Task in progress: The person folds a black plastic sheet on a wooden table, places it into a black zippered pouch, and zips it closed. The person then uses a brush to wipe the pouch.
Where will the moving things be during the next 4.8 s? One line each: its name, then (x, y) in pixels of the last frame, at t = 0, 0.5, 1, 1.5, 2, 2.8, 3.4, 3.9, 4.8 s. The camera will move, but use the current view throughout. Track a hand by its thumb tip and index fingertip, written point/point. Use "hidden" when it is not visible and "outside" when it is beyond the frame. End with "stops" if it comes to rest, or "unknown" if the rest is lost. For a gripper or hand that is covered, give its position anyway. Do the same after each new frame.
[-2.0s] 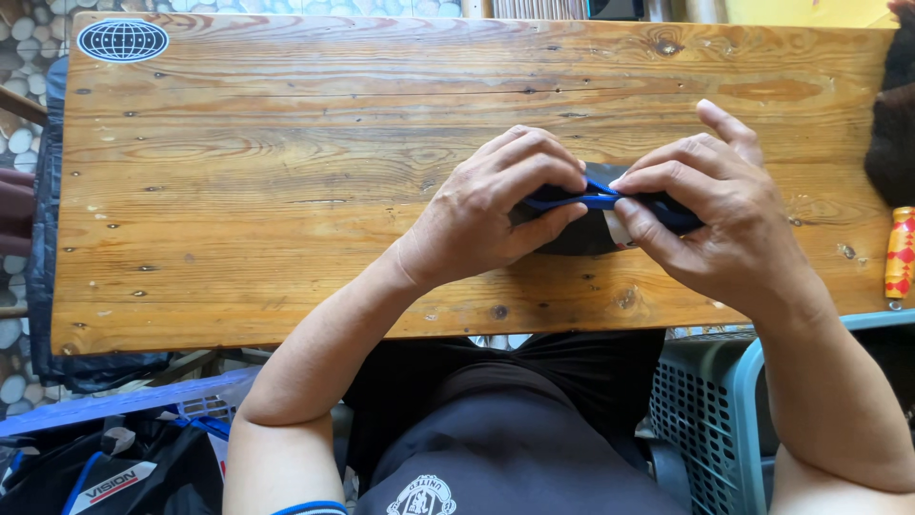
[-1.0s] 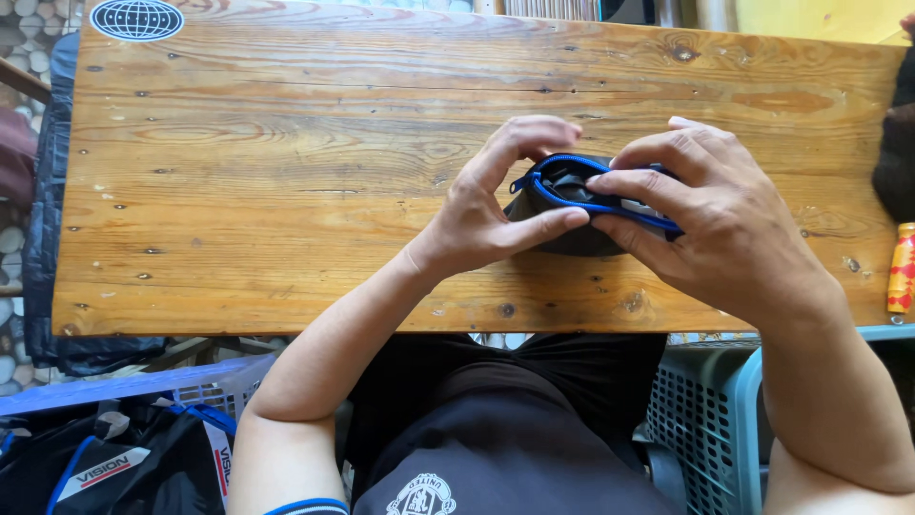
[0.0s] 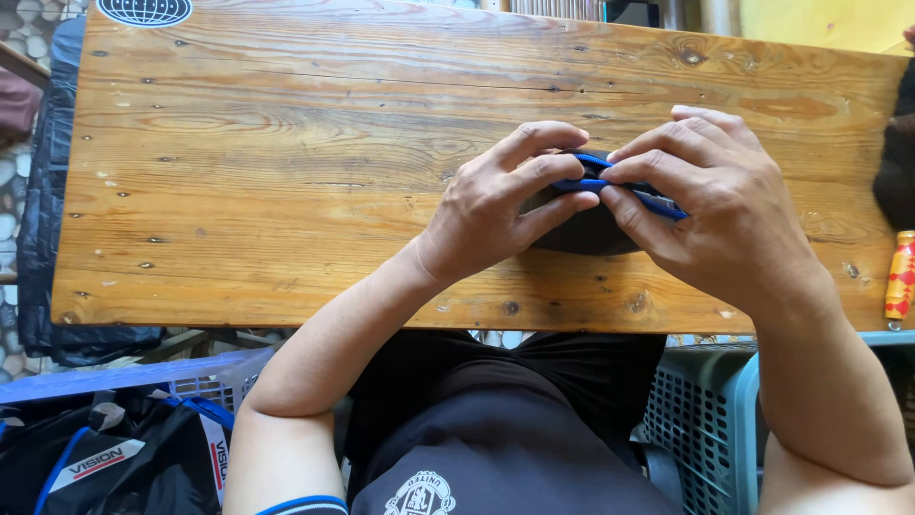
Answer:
black pouch with blue zipper: (593, 212) (596, 210) (597, 212) (593, 213) (589, 213) (593, 213) (592, 213) (588, 214) (592, 241)
left hand: (591, 200)/(580, 171) (595, 190)/(567, 182) (594, 200)/(585, 124) (587, 190)/(584, 174) (585, 191)/(582, 172) (584, 197)/(570, 182) (578, 190)/(574, 175) (580, 190)/(579, 175) (566, 193)/(558, 185)
right hand: (601, 189)/(605, 183) (606, 185)/(614, 162) (607, 187)/(603, 172) (605, 185)/(602, 172) (604, 192)/(594, 159) (602, 189)/(597, 153) (596, 180)/(600, 176) (598, 180)/(600, 178) (526, 194)/(542, 191)

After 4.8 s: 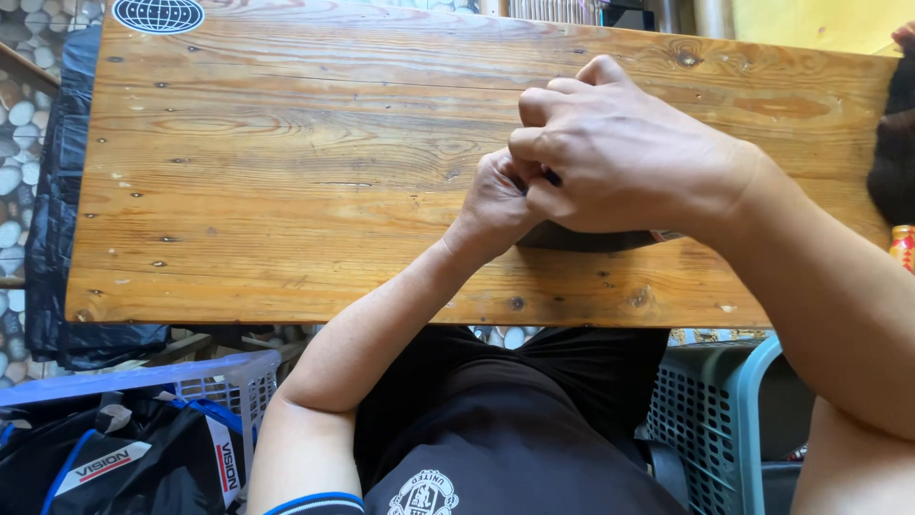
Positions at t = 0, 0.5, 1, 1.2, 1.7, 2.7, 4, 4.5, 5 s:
black pouch with blue zipper: (598, 235) (617, 217) (624, 201) (625, 201) (586, 195) (592, 201) stops
left hand: (571, 189)/(562, 181) (580, 188)/(588, 158) (574, 187)/(574, 156) (574, 179)/(575, 149) (560, 180)/(562, 155) (576, 192)/(563, 159) (576, 190)/(566, 172) (576, 194)/(563, 174) (558, 170)/(563, 163)
right hand: (533, 188)/(548, 186) (557, 182)/(545, 182) (590, 162)/(571, 170) (598, 157)/(580, 163) (587, 209)/(596, 157) (598, 189)/(589, 176) (601, 187)/(610, 183) (599, 187)/(596, 159) (602, 183)/(600, 170)

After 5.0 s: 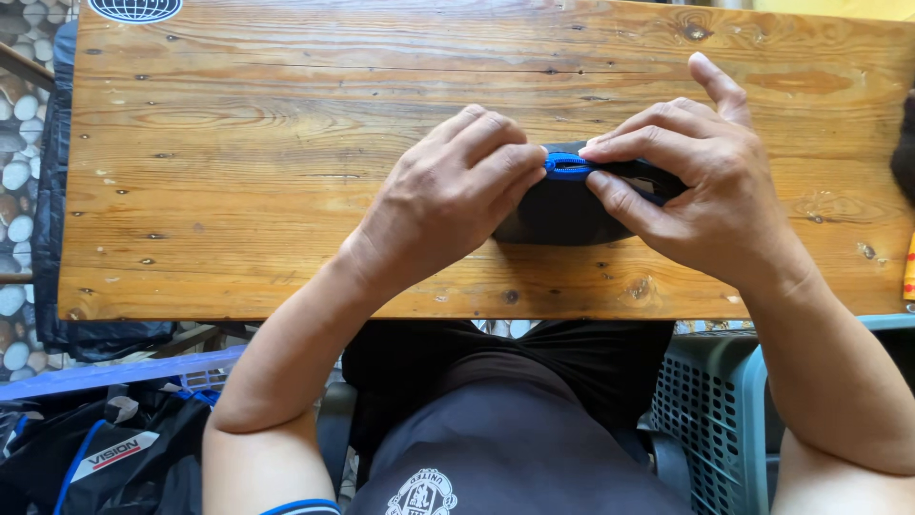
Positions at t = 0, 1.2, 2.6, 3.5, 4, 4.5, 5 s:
black pouch with blue zipper: (579, 197) (580, 200) (588, 209) (599, 222) (635, 196) (672, 192) (668, 193)
left hand: (536, 164)/(542, 156) (524, 167)/(553, 157) (569, 160)/(588, 158) (609, 158)/(615, 154) (609, 164)/(629, 141) (659, 220)/(655, 180) (658, 205)/(624, 196)
right hand: (590, 175)/(587, 161) (586, 177)/(586, 161) (584, 178)/(606, 169) (608, 175)/(632, 134) (674, 212)/(682, 180) (659, 222)/(687, 175) (654, 229)/(661, 183)

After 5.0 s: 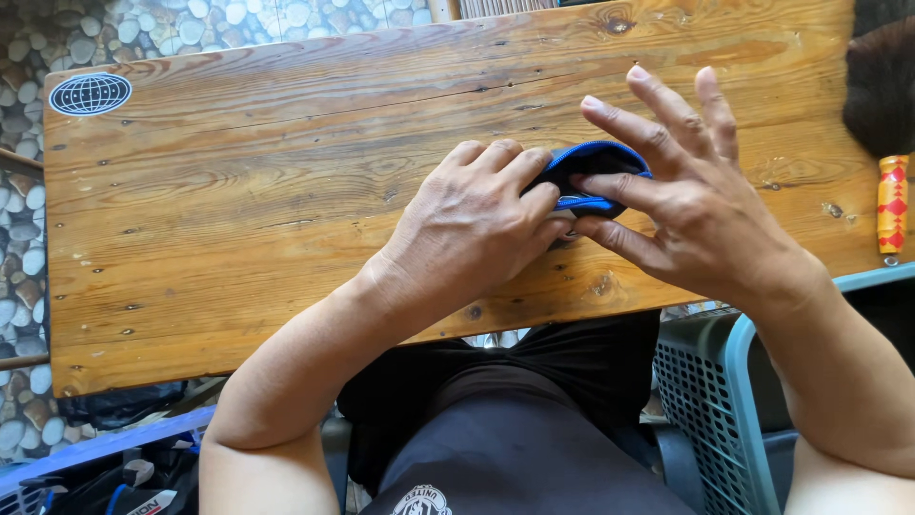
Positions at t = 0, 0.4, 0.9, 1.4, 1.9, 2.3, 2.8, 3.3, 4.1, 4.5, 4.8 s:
black pouch with blue zipper: (579, 197) (577, 198) (576, 199) (576, 201) (574, 203) (568, 206) (567, 207) (568, 205) (561, 211) (552, 212) (551, 211)
left hand: (569, 211)/(535, 207) (569, 222)/(533, 210) (569, 218)/(532, 206) (572, 220)/(533, 211) (569, 220)/(545, 188) (567, 219)/(552, 158) (566, 219)/(538, 194) (569, 212)/(542, 194) (546, 214)/(567, 169) (552, 208)/(558, 160) (546, 213)/(531, 182)
right hand: (576, 232)/(576, 187) (593, 230)/(588, 165) (595, 220)/(603, 196) (591, 210)/(601, 106) (581, 203)/(576, 177) (585, 203)/(577, 181) (582, 204)/(577, 178) (568, 218)/(570, 168) (564, 207)/(562, 180) stops

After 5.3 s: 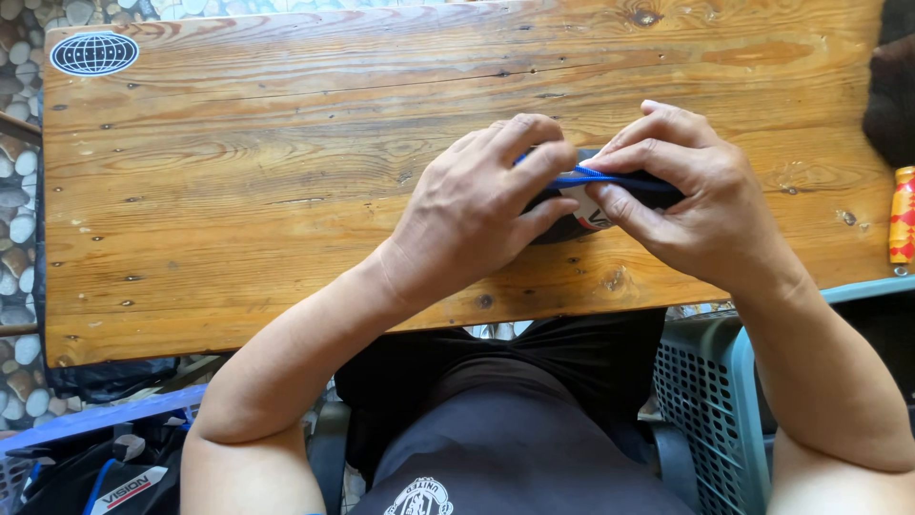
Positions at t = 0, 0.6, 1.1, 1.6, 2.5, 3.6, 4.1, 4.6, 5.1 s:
black pouch with blue zipper: (580, 197) (581, 197) (578, 200) (573, 198) (566, 200) (562, 199) (563, 203) (625, 187) (620, 192)
left hand: (580, 196)/(566, 160) (576, 193)/(562, 178) (577, 186)/(577, 156) (569, 181)/(564, 161) (557, 188)/(561, 157) (510, 174)/(530, 155) (526, 176)/(539, 162) (573, 165)/(585, 176) (596, 171)/(603, 166)
right hand: (590, 188)/(591, 169) (588, 191)/(590, 172) (579, 190)/(578, 168) (574, 190)/(571, 167) (570, 190)/(566, 169) (569, 190)/(565, 167) (567, 191)/(566, 166) (581, 187)/(577, 153) (586, 199)/(629, 112)

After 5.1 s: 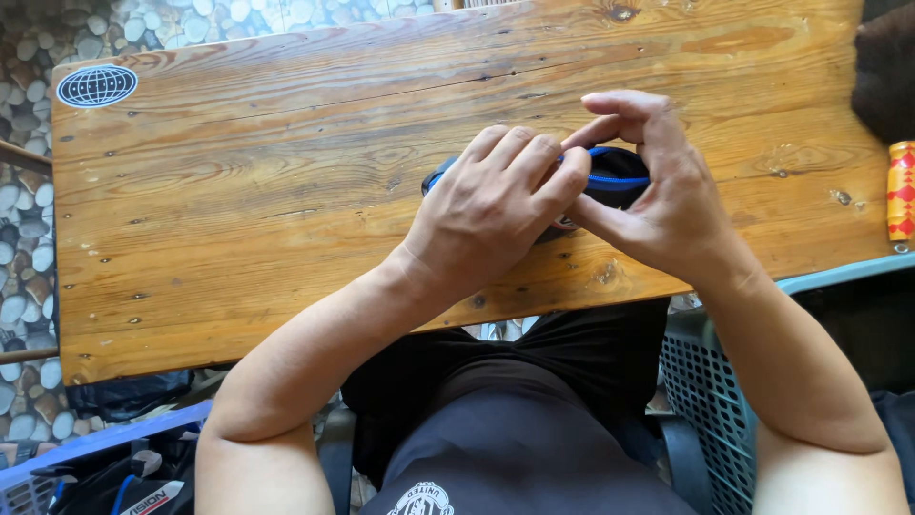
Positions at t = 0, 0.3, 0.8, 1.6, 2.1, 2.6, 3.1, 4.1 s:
black pouch with blue zipper: (590, 186) (585, 191) (591, 192) (561, 195) (467, 192) (536, 165) (529, 147) (506, 110)
left hand: (564, 167)/(571, 161) (560, 165)/(574, 160) (562, 164)/(578, 163) (603, 155)/(623, 160) (624, 153)/(644, 166) (514, 78)/(466, 6) (529, 127)/(489, 100) (442, 46)/(458, 65)
right hand: (561, 195)/(594, 107) (629, 191)/(653, 159) (614, 196)/(615, 171) (614, 187)/(629, 166) (616, 189)/(624, 119) (618, 114)/(607, 88) (539, 70)/(540, 74) (575, 39)/(559, 72)

